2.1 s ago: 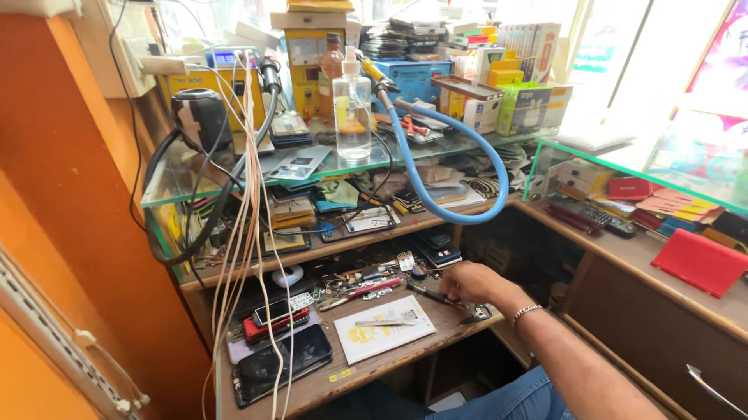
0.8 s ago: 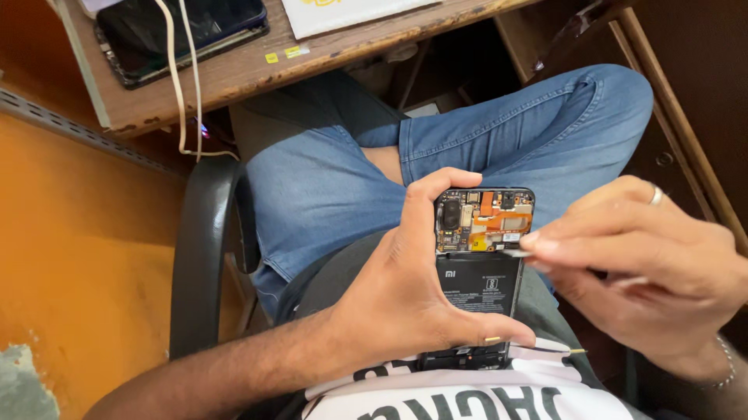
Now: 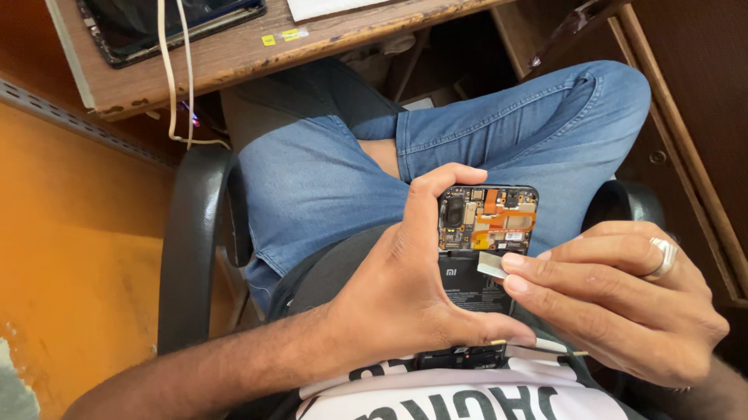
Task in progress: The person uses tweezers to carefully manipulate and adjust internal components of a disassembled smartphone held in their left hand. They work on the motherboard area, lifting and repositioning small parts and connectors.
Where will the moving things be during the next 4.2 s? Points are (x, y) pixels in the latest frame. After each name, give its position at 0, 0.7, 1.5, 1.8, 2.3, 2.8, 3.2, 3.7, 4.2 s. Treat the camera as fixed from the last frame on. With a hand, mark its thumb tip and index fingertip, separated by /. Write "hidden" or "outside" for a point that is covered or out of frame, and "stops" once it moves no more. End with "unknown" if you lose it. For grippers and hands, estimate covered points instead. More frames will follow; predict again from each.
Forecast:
small flat metal blade: (493, 266) (483, 261) (485, 262) (485, 263) (490, 280) (469, 274) (464, 273) (462, 274) hidden
left hand: (524, 348)/(470, 184) (514, 325)/(467, 175) (515, 325)/(463, 179) (517, 326)/(461, 182) (518, 334)/(468, 185) (516, 338)/(474, 189) (517, 341)/(474, 189) (501, 317)/(469, 191) (524, 341)/(471, 188)
right hand: (516, 311)/(513, 272) (500, 304)/(496, 271) (510, 300)/(497, 281) (512, 295)/(498, 277) (526, 335)/(511, 299) (506, 326)/(495, 284) (514, 332)/(494, 287) (516, 337)/(510, 300) (593, 67)/(615, 31)

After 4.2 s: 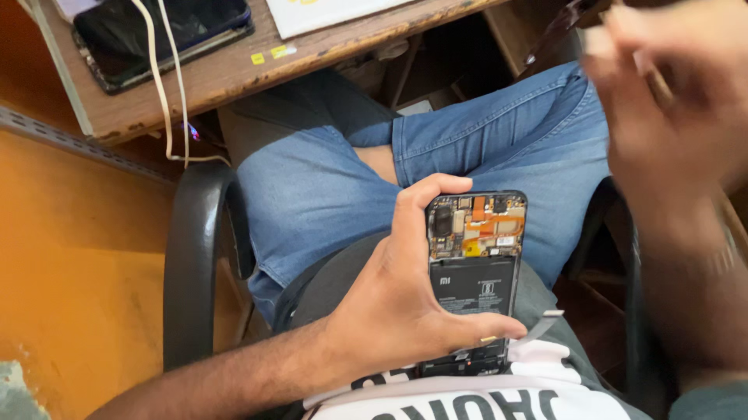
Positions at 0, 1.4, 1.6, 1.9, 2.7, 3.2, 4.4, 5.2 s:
curved metal tweezers: hidden hidden (606, 2) (678, 165) (654, 190) (615, 167) (592, 154) (625, 203)
left hand: (516, 337)/(458, 189) (508, 311)/(446, 177) (505, 315)/(447, 181) (517, 313)/(457, 177) (519, 317)/(459, 178) (514, 319)/(464, 190) (512, 317)/(463, 192) (510, 307)/(456, 183)
right hand: (573, 65)/(592, 29) outside (542, 68)/(567, 18) (616, 184)/(618, 165) (582, 199)/(566, 196) (583, 181)/(560, 203) (571, 174)/(548, 190) (587, 226)/(577, 222)

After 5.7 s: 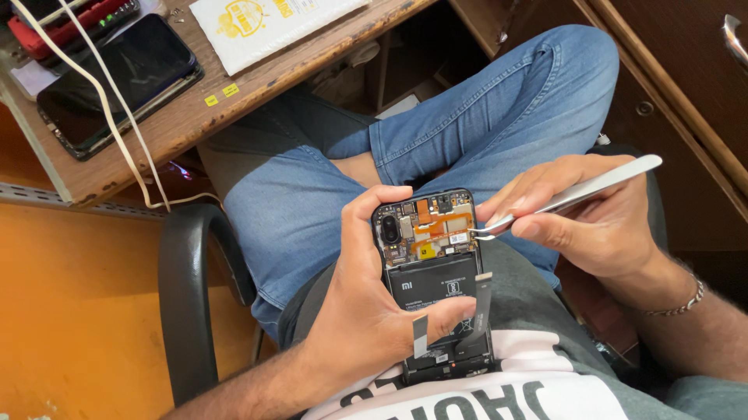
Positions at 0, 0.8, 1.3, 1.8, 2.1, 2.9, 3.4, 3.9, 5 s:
opened smartphone with exposed motherboard: (434, 283) (435, 286) (436, 288) (437, 293) (437, 296) stops
curved metal tweezers: (570, 196) (553, 201) (550, 202) (601, 180) (602, 199) (596, 186) (576, 171) (598, 170) (586, 233)
left hand: (471, 311)/(405, 190) (460, 301)/(405, 198) (458, 301)/(404, 201) (463, 305)/(407, 202) (463, 307)/(408, 205) (466, 310)/(417, 211) (469, 314)/(419, 216) (467, 307)/(414, 208) (463, 315)/(419, 216)
right hand: (520, 223)/(524, 218) (531, 237)/(531, 217) (534, 237)/(530, 219) (559, 207)/(534, 191) (546, 223)/(528, 196) (550, 211)/(532, 206) (556, 199)/(538, 204) (572, 184)/(548, 182) (496, 245)/(495, 216)

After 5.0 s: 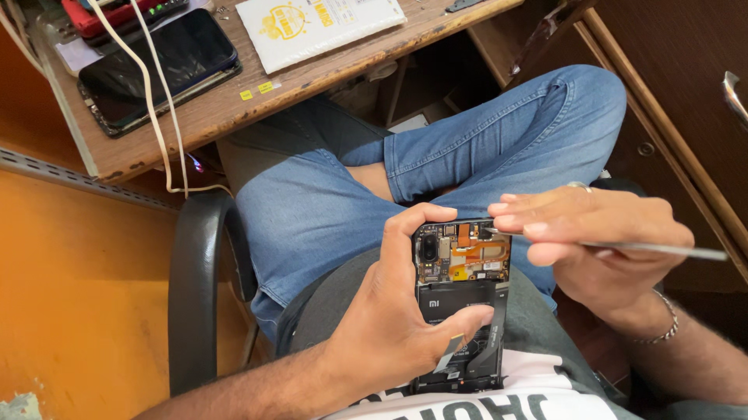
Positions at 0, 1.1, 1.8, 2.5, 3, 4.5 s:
opened smartphone with exposed motherboard: (460, 303) (465, 302) (453, 288) (465, 287) stops
curved metal tweezers: (619, 245) (607, 176) (611, 243) (602, 251) (604, 265) (640, 246)
left hand: (482, 319)/(444, 220) (490, 312)/(450, 212) (476, 298)/(427, 204) (486, 295)/(435, 199) stops
right hand: (529, 250)/(528, 223) (583, 198)/(554, 204) (565, 253)/(559, 246) (542, 264)/(550, 250) (544, 277)/(557, 272) (631, 269)/(610, 230)

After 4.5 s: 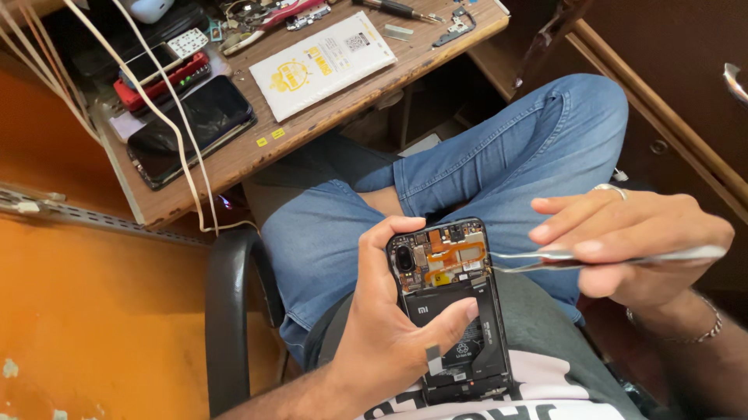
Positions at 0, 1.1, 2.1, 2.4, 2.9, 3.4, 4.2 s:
curved metal tweezers: (608, 258) (600, 238) (576, 198) (589, 203) (593, 210) (600, 226) (600, 225)
left hand: (470, 310)/(420, 228) (472, 313)/(419, 229) (477, 321)/(431, 241) (476, 320)/(428, 237) stops
right hand: (600, 282)/(581, 244) (545, 242)/(548, 226) (555, 216)/(554, 208) (557, 220)/(556, 209) (568, 225)/(565, 209) (580, 239)/(553, 223) (573, 238)/(551, 222)

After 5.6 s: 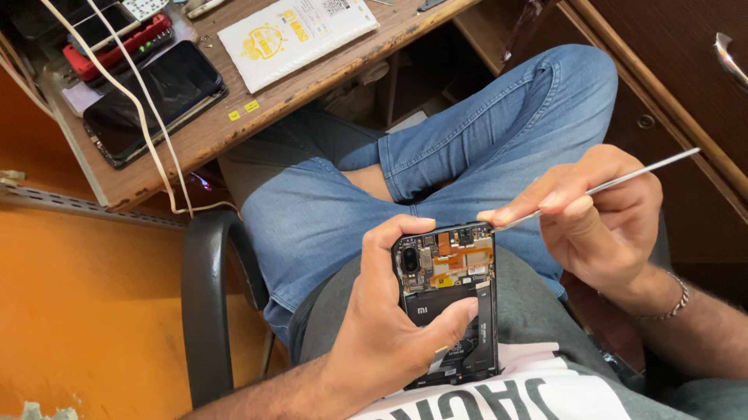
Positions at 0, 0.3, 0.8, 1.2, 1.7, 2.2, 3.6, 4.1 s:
opened smartphone with exposed motherboard: (448, 304) (448, 305) (442, 290) (446, 290) (445, 286) (446, 286) (449, 289) (447, 296)
curved metal tweezers: (596, 189) (580, 178) (611, 195) (575, 203) (581, 204) (590, 202) (549, 196) (625, 194)
left hand: (470, 308)/(422, 225) (472, 309)/(424, 224) (461, 294)/(409, 210) (464, 292)/(411, 206) (465, 290)/(407, 206) (464, 289)/(409, 205) (468, 292)/(414, 207) (469, 296)/(420, 211)
right hand: (580, 210)/(552, 210) (573, 194)/(547, 201) (586, 209)/(567, 192) (547, 224)/(555, 208) (540, 230)/(552, 208) (531, 232)/(544, 211) (531, 228)/(542, 208) (583, 227)/(580, 197)

